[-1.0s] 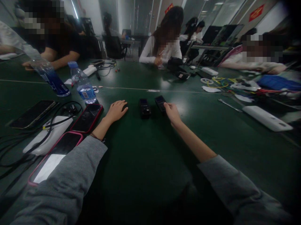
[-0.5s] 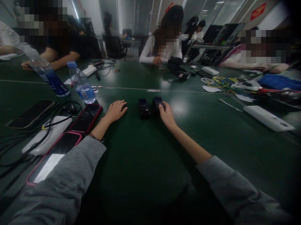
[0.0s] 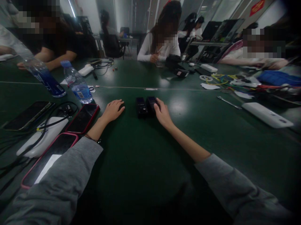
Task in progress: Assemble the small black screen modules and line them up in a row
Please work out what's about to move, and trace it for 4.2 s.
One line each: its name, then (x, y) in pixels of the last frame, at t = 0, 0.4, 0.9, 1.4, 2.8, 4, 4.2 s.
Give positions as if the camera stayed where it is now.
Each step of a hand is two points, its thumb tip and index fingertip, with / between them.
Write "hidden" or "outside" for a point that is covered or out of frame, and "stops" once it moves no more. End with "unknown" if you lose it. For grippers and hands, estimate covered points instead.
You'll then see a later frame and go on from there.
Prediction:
black module casing: (152, 106) (151, 105) (170, 105) (187, 105) (176, 107) stops
black module casing: (142, 107) (142, 107) (142, 107) (142, 107) (140, 106) (151, 103) (152, 104)
right hand: (155, 103)/(155, 98) (149, 111)/(148, 101) (169, 109)/(169, 100) (186, 111)/(190, 102) (137, 116)/(140, 102) (148, 110)/(145, 104) (140, 114)/(141, 109)

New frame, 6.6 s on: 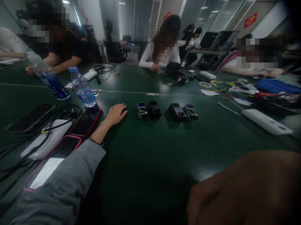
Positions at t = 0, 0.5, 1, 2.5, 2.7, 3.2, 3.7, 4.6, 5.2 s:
black module casing: (177, 112) (177, 112) (177, 112) (177, 112) (177, 112) (167, 110) (164, 109) stops
circuit board with small screen: (191, 112) (191, 112) (191, 112) (191, 112) (191, 112) (191, 112) (191, 112) (174, 108) (174, 108)

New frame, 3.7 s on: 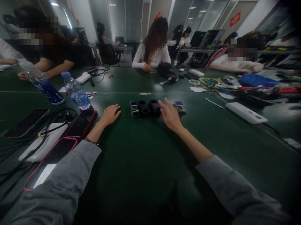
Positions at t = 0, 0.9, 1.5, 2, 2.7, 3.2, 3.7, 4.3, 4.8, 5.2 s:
circuit board with small screen: (180, 108) (165, 105) stops
right hand: (163, 110)/(160, 101) (164, 111)/(166, 101) (163, 111)/(165, 101) (163, 111)/(165, 102) (162, 111)/(165, 101) (162, 111)/(165, 102) (162, 111)/(165, 101) (149, 120)/(144, 109) stops

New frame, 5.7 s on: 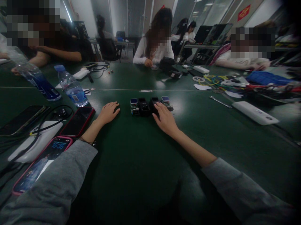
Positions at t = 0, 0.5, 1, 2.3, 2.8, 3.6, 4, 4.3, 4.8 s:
right hand: (154, 114)/(153, 104) (153, 115)/(151, 104) (152, 116)/(151, 105) (165, 107)/(165, 100) (163, 108)/(162, 100) (145, 120)/(142, 109) (136, 114)/(134, 108) (134, 113)/(132, 109) (143, 111)/(142, 101)

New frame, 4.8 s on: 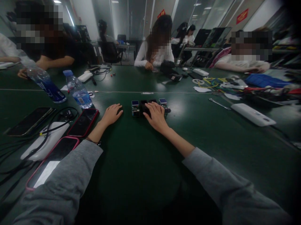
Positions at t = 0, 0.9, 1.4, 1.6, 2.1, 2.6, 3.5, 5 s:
right hand: (145, 112)/(144, 104) (145, 113)/(144, 106) (157, 113)/(155, 106) (156, 113)/(154, 106) (162, 108)/(162, 102) (164, 110)/(163, 103) (162, 111)/(163, 104) (161, 113)/(165, 100)

